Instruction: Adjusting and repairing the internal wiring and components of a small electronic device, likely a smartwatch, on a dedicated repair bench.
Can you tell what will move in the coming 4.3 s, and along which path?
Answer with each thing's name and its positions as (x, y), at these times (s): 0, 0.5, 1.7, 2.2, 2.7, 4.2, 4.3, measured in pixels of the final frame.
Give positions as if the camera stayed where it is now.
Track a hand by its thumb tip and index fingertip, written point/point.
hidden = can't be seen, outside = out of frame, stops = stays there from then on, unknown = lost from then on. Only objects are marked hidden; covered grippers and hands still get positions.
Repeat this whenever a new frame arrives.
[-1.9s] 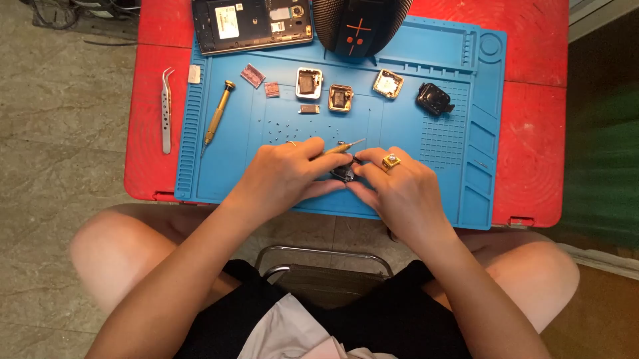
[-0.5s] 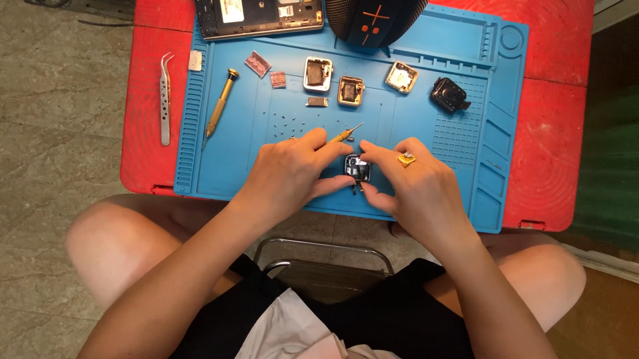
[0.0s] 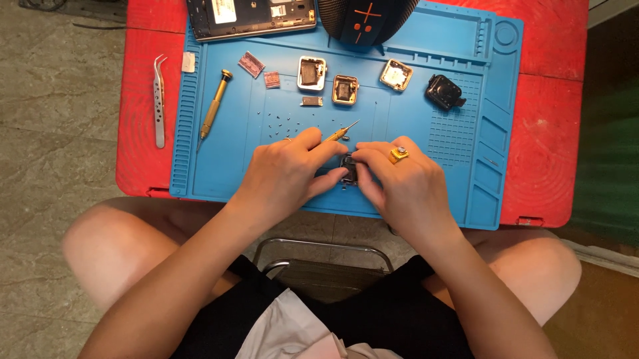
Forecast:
gold precision screwdriver: (336, 136) (355, 138) (266, 63) (293, 69) (338, 108) (332, 116) (332, 119)
small flat black battery: (312, 101) (312, 101) (312, 101) (314, 100) (374, 145) (344, 151) (346, 153)
small silver rectangular module: hidden hidden (332, 165) (394, 122) stops
left hand: (338, 170)/(338, 154) (351, 153)/(334, 159) (283, 97)/(284, 91) (302, 103)/(297, 99) (360, 144)/(364, 140) (337, 152)/(333, 148) (338, 154)/(335, 151)
right hand: (367, 157)/(360, 162) (403, 155)/(384, 152) (335, 173)/(339, 158) (396, 128)/(403, 119) (369, 153)/(362, 151) (359, 186)/(358, 173) (358, 186)/(357, 175)

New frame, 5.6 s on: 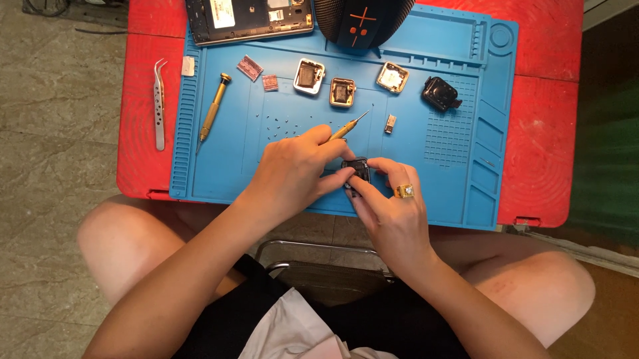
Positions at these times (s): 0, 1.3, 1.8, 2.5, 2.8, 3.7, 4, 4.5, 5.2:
gold precision screwdriver: (342, 131) (321, 109) (336, 136) (344, 141) (343, 142) (348, 142) (305, 125) (238, 136) (193, 93)
left hand: (345, 168)/(343, 160) (301, 134)/(322, 139) (343, 163)/(335, 175) (343, 172)/(341, 175) (342, 170)/(340, 179) (343, 168)/(341, 173) (313, 155)/(335, 143) (256, 129)/(275, 130) (148, 78)/(214, 90)
right hand: (356, 187)/(354, 182) (360, 184)/(353, 159) (351, 184)/(362, 141) (364, 178)/(358, 170) (364, 177)/(357, 169) (361, 180)/(356, 171) (373, 171)/(361, 157) (364, 161)/(347, 158) (366, 169)/(359, 156)

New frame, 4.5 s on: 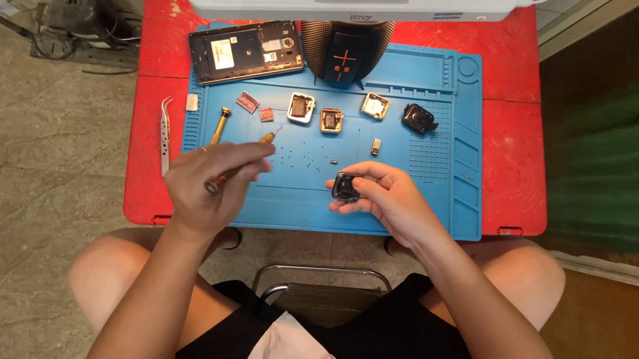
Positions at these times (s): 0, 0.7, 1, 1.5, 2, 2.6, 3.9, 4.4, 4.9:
gold precision screwdriver: (240, 163) (200, 127) (209, 114) (220, 112) (225, 109) (278, 129) (294, 135) (310, 145) (312, 146)
left hand: (255, 155)/(272, 155) (163, 116)/(218, 123) (230, 110)/(220, 100) (239, 111)/(225, 96) (246, 112)/(232, 98) (293, 138)/(285, 125) (310, 139)/(302, 130) (322, 151)/(316, 138) (325, 153)/(320, 140)
right hand: (354, 181)/(339, 179) (357, 188)/(350, 177) (356, 190)/(349, 177) (365, 204)/(351, 172) (353, 208)/(347, 176) (342, 208)/(354, 179) (373, 174)/(362, 162) (350, 182)/(351, 175) (349, 180)/(349, 181)

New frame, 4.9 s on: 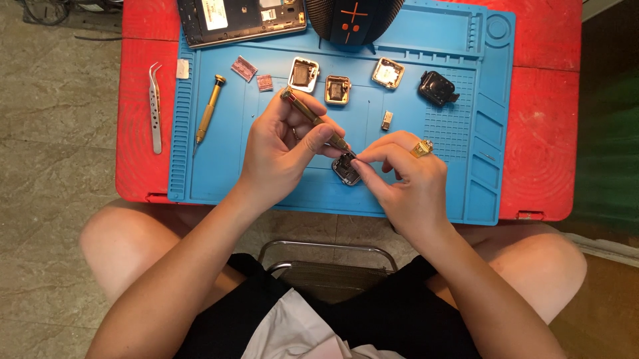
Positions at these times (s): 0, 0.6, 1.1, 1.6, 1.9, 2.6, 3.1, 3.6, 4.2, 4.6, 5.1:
gold precision screwdriver: (316, 120) (317, 121) (317, 122) (317, 124) (317, 124) (318, 125) (319, 125) (320, 126) (312, 120) (299, 117) (312, 144)
left hand: (330, 128)/(324, 113) (329, 128)/(326, 113) (329, 129)/(328, 111) (326, 130)/(325, 112) (327, 130)/(326, 114) (329, 131)/(326, 115) (328, 131)/(327, 113) (330, 132)/(327, 116) (323, 128)/(322, 105) (313, 125)/(285, 74) (324, 160)/(306, 120)
right hand: (356, 159)/(356, 160) (354, 162)/(357, 161) (358, 159)/(358, 162) (359, 159)/(359, 163) (358, 159)/(360, 164) (359, 158)/(360, 162) (358, 159)/(360, 161) (358, 160)/(360, 162) (361, 191)/(352, 143) (343, 177)/(362, 146) (355, 173)/(352, 167)

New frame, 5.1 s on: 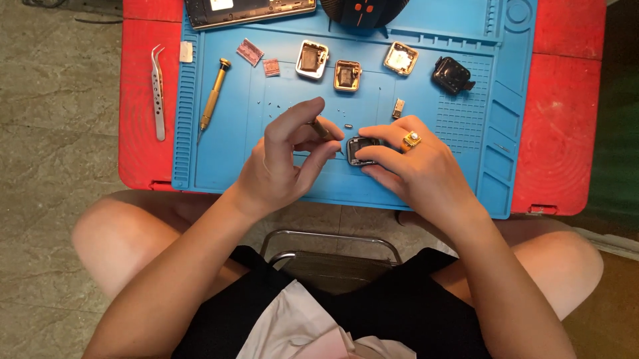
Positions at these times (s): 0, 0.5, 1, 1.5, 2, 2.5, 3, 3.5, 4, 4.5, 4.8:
gold precision screwdriver: (321, 131) (343, 141) (345, 145) hidden hidden hidden hidden hidden (301, 91) (308, 89) (309, 91)
left hand: (333, 148)/(316, 106) (345, 158)/(340, 128) (349, 162)/(347, 131) (356, 158)/(366, 146) (351, 153)/(369, 140) (356, 155)/(378, 148) (363, 156)/(388, 152) (350, 160)/(370, 141) (310, 103)/(292, 58) (313, 103)/(300, 56) (314, 103)/(301, 56)

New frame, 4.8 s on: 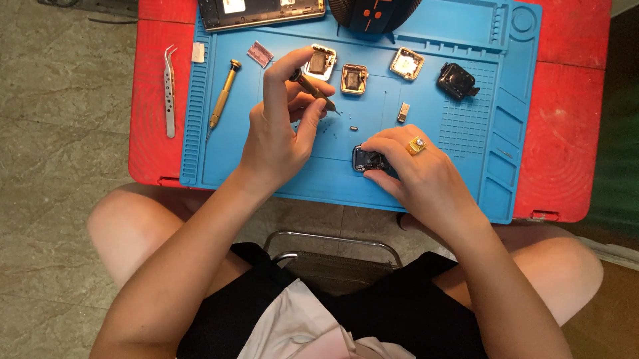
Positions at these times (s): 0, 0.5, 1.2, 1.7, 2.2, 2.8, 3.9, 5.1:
gold precision screwdriver: (315, 91) (315, 91) (307, 86) (310, 97) (316, 102) (328, 110) (329, 113) (323, 110)
left hand: (318, 103)/(308, 56) (319, 102)/(309, 58) (314, 96)/(298, 49) (320, 108)/(306, 60) (325, 112)/(316, 64) (335, 120)/(320, 68) (334, 121)/(322, 70) (330, 116)/(313, 65)
right hand: (366, 172)/(368, 149) (366, 170)/(371, 149) (368, 163)/(378, 140) (399, 138)/(392, 138) (396, 138)/(392, 139) (359, 152)/(367, 143) (361, 151)/(369, 157) (363, 150)/(370, 158)

